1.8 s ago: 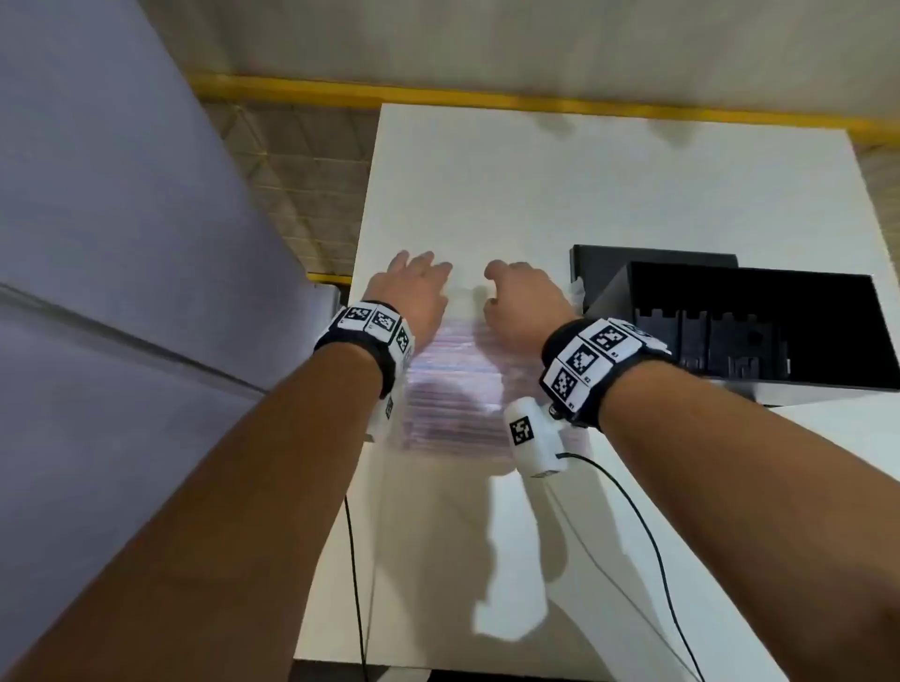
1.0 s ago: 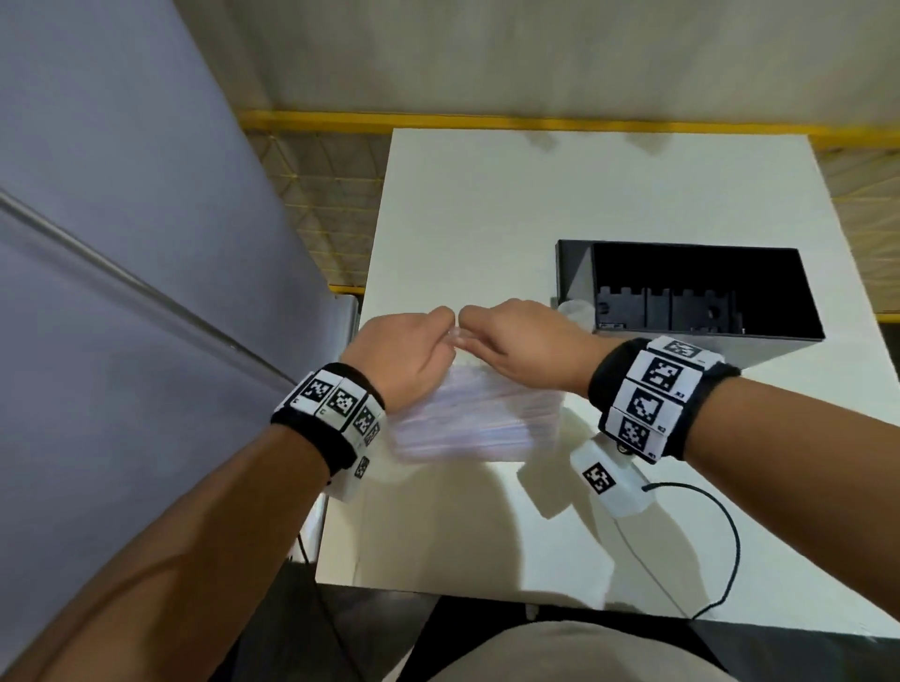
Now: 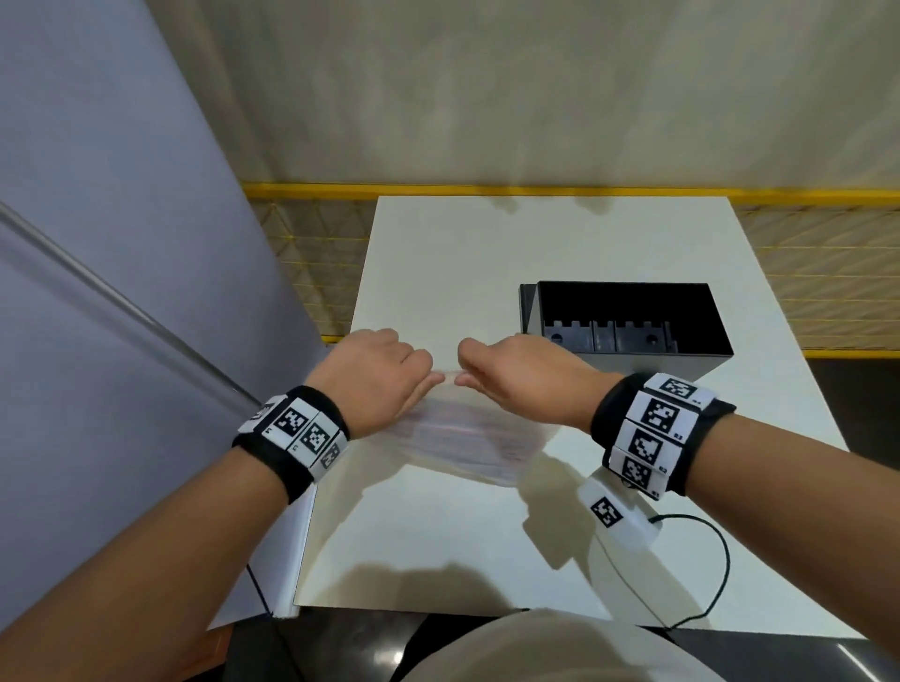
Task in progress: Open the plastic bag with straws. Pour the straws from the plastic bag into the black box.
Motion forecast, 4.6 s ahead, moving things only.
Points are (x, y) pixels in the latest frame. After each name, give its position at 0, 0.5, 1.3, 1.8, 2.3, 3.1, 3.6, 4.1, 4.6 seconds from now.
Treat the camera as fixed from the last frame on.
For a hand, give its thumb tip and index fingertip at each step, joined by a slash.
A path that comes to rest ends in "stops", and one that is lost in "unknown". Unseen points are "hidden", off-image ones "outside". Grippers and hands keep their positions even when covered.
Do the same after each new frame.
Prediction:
clear plastic bag: (461, 426) (470, 420) (490, 440) (490, 418) (447, 388) (479, 404) (489, 443) (631, 345) (774, 227)
bunch of striped straws: (461, 436) (470, 430) (490, 447) (501, 437) (445, 381) (482, 406) (478, 443) (635, 291) (829, 234)
left hand: (435, 365)/(402, 373) (467, 376)/(446, 370) (476, 375)/(443, 378) (463, 349)/(457, 387) (419, 396)/(418, 389) (418, 367)/(412, 331) (449, 322)/(457, 334) (752, 80)/(684, 80) outside/(775, 46)
right hand: (456, 377)/(481, 369) (478, 375)/(487, 375) (477, 393)/(503, 394) (477, 361)/(489, 371) (495, 345)/(492, 342) (506, 341)/(506, 355) (523, 322)/(507, 367) (604, 332)/(575, 299) (781, 278)/(732, 237)

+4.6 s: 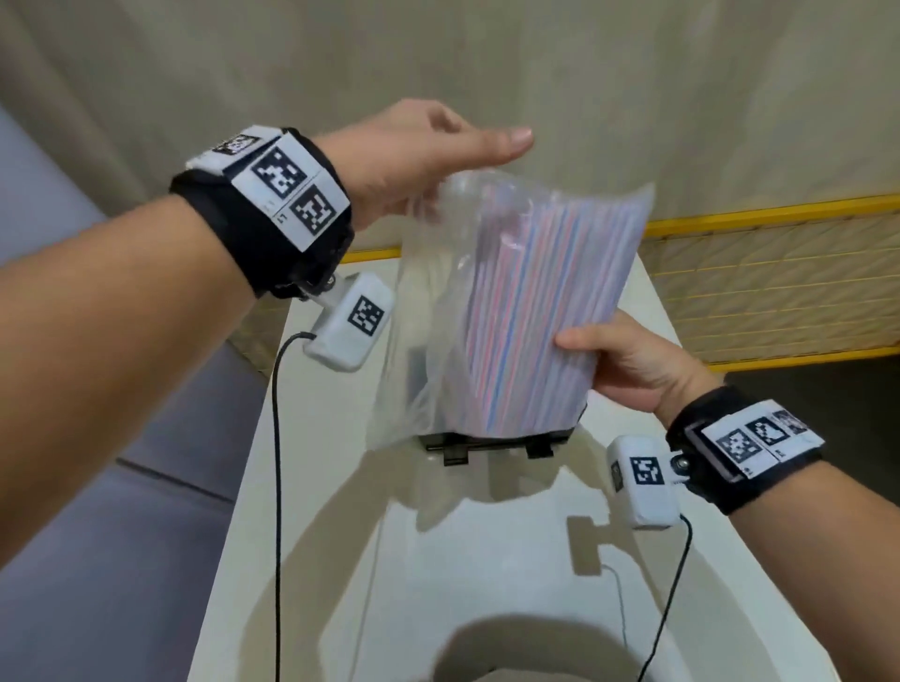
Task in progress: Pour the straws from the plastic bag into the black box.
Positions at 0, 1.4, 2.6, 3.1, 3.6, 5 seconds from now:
clear plastic bag: (499, 312) (479, 339) (470, 327) (459, 322) (454, 329) (427, 355)
bunch of striped straws: (541, 316) (479, 347) (469, 337) (454, 331) (452, 335) (424, 352)
left hand: (542, 128)/(486, 152) (439, 360)/(429, 321) (398, 279)/(420, 314) (380, 276)/(413, 316) (384, 287)/(413, 315) (388, 328)/(417, 335)
right hand: (550, 347)/(527, 305) (511, 346)/(511, 322) (504, 338)/(503, 310) (479, 336)/(483, 305) (490, 329)/(485, 303) (445, 383)/(434, 340)

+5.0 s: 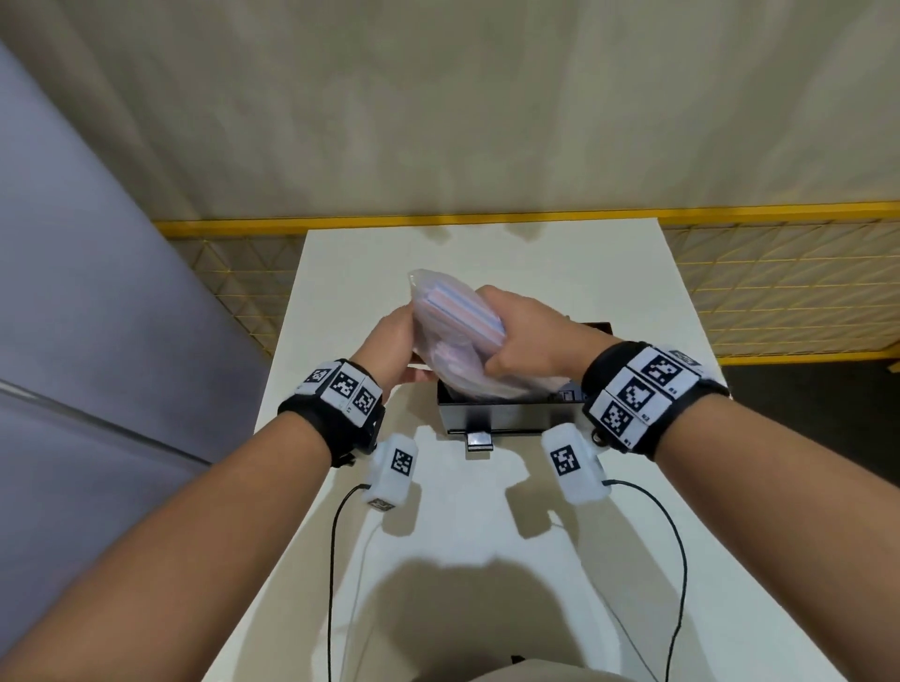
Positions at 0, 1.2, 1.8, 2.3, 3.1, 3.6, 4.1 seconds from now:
clear plastic bag: (467, 337) (502, 322) (521, 308) (533, 319) (530, 312) (526, 289) (525, 286)
bunch of striped straws: (464, 335) (499, 332) (506, 329) (522, 340) (514, 341) (524, 321) (521, 321)
left hand: (427, 306)/(455, 315) (420, 278)/(442, 305) (426, 280)/(450, 307) (463, 362)/(451, 312) (449, 361)/(444, 296) (465, 365)/(463, 301) (489, 385)/(463, 295)
right hand: (486, 369)/(475, 322) (544, 336)/(540, 314) (563, 308)/(568, 290) (558, 344)/(556, 317) (542, 326)/(542, 304) (551, 310)/(554, 286) (549, 305)/(547, 276)

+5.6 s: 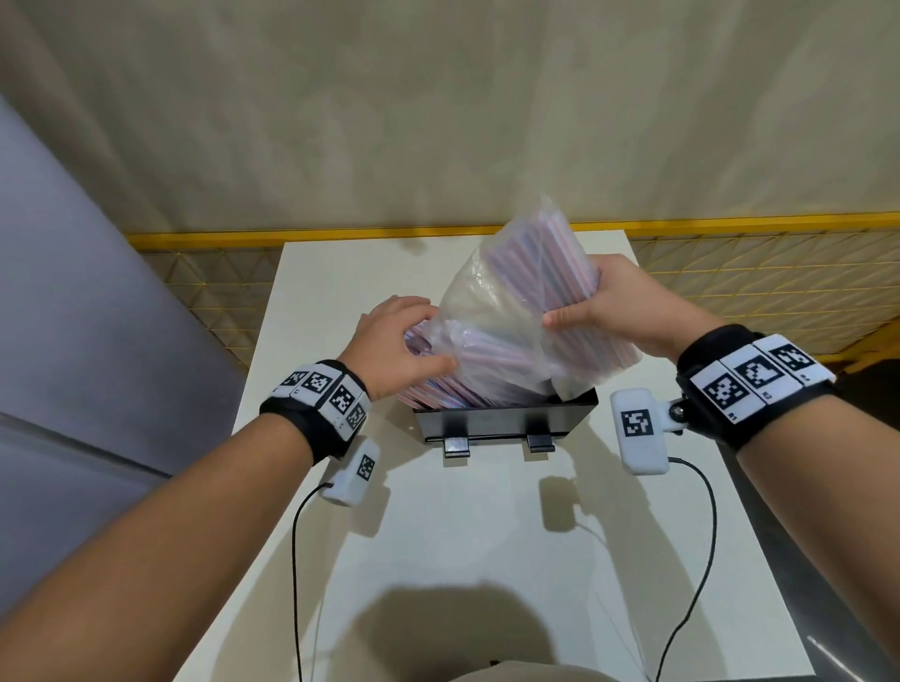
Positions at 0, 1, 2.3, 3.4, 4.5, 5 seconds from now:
clear plastic bag: (527, 302) (512, 304) (498, 322) (511, 326) (502, 309) (505, 304)
bunch of striped straws: (506, 337) (494, 353) (484, 358) (487, 363) stops
left hand: (457, 362)/(448, 321) (422, 340)/(426, 332) (444, 374)/(443, 312) (455, 367)/(444, 343) (465, 323)/(466, 333) (466, 314)/(486, 327)
right hand: (543, 326)/(551, 302) (544, 315)/(566, 302) (528, 334)/(536, 312) (558, 302)/(558, 298) (595, 339)/(580, 351) (569, 328)/(571, 341)

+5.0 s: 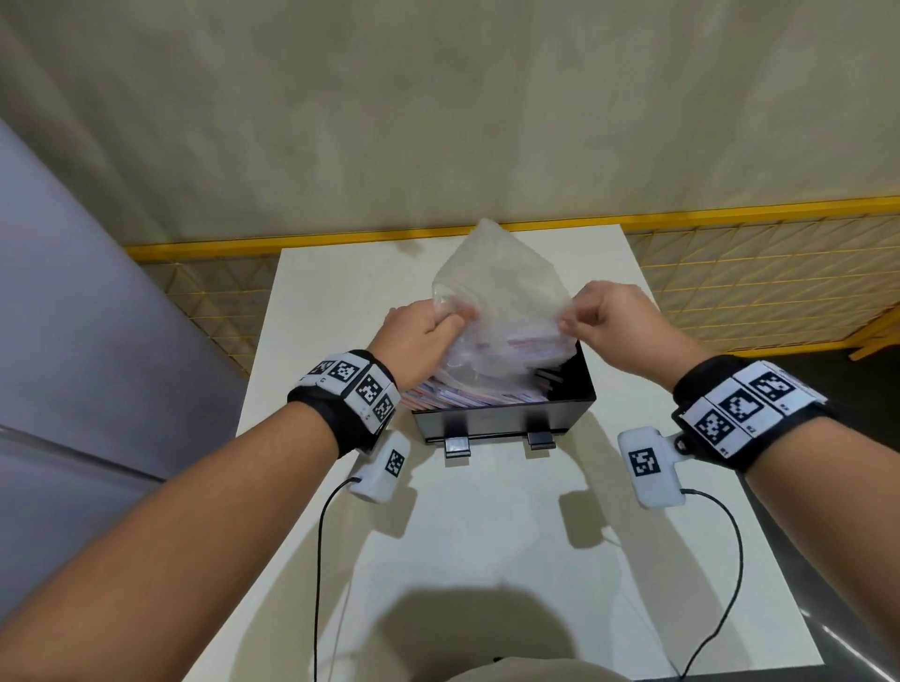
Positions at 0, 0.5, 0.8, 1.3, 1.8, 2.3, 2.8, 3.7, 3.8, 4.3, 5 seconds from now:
clear plastic bag: (499, 302) (505, 326) (505, 314) (506, 317) (506, 345) (517, 332) (513, 332) (517, 313) (518, 315) (504, 314) (520, 302)
left hand: (460, 314)/(481, 327) (482, 335)/(465, 317) (481, 379)/(460, 326) (484, 379)/(461, 314) (476, 404)/(471, 310) (481, 397)/(470, 351) (488, 395)/(471, 352) (482, 344)/(459, 355) (484, 339)/(464, 353) (490, 343)/(489, 348) (485, 378)/(456, 347)
right hand: (564, 325)/(566, 338) (576, 360)/(568, 374) (590, 350)/(577, 351) (575, 353)/(569, 351) (568, 357)/(568, 361) (565, 336)/(552, 324) (579, 332)/(549, 317) (567, 360)/(568, 307) (569, 364)/(562, 346) (560, 332)/(564, 336) (581, 332)/(576, 329)

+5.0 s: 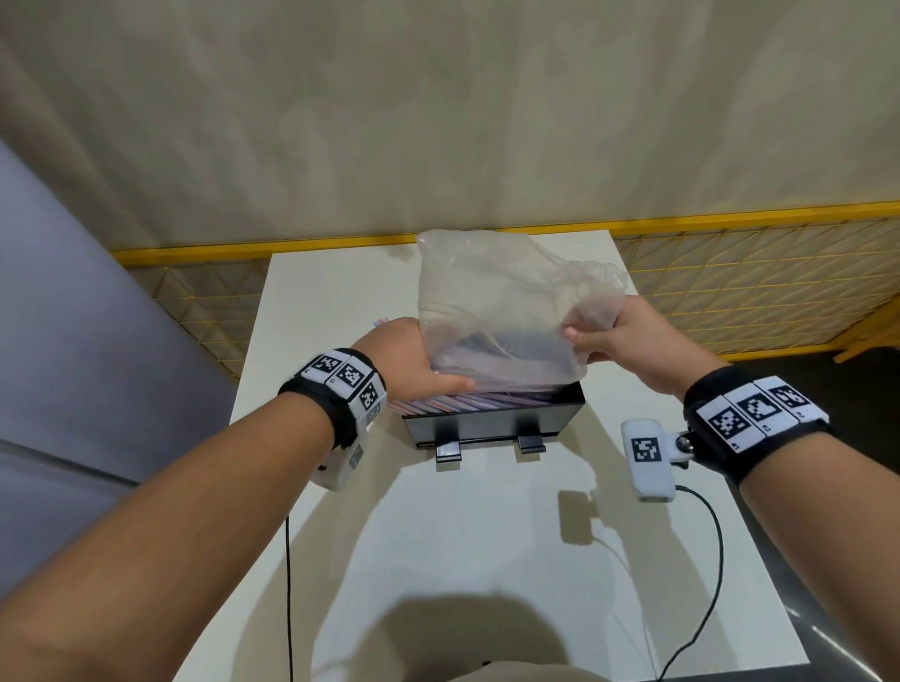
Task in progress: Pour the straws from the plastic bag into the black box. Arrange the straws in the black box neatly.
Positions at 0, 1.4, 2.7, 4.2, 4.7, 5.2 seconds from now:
clear plastic bag: (509, 307) (563, 282) (527, 308) (214, 432) (324, 494) (304, 498)
bunch of striped straws: (478, 380) (477, 376) (473, 383) (456, 371) stops
single striped straw: hidden hidden (508, 399) (508, 399) (516, 553) (499, 335)
left hand: (474, 382)/(446, 351) (455, 388)/(450, 349) (455, 381)/(458, 339) (240, 424)/(216, 414) (333, 483)/(289, 467) (275, 421)/(249, 385)
right hand: (569, 336)/(564, 334) (618, 327)/(614, 320) (567, 363)/(560, 357) (597, 608)/(577, 583) (562, 553)/(551, 556) (514, 363)/(522, 363)

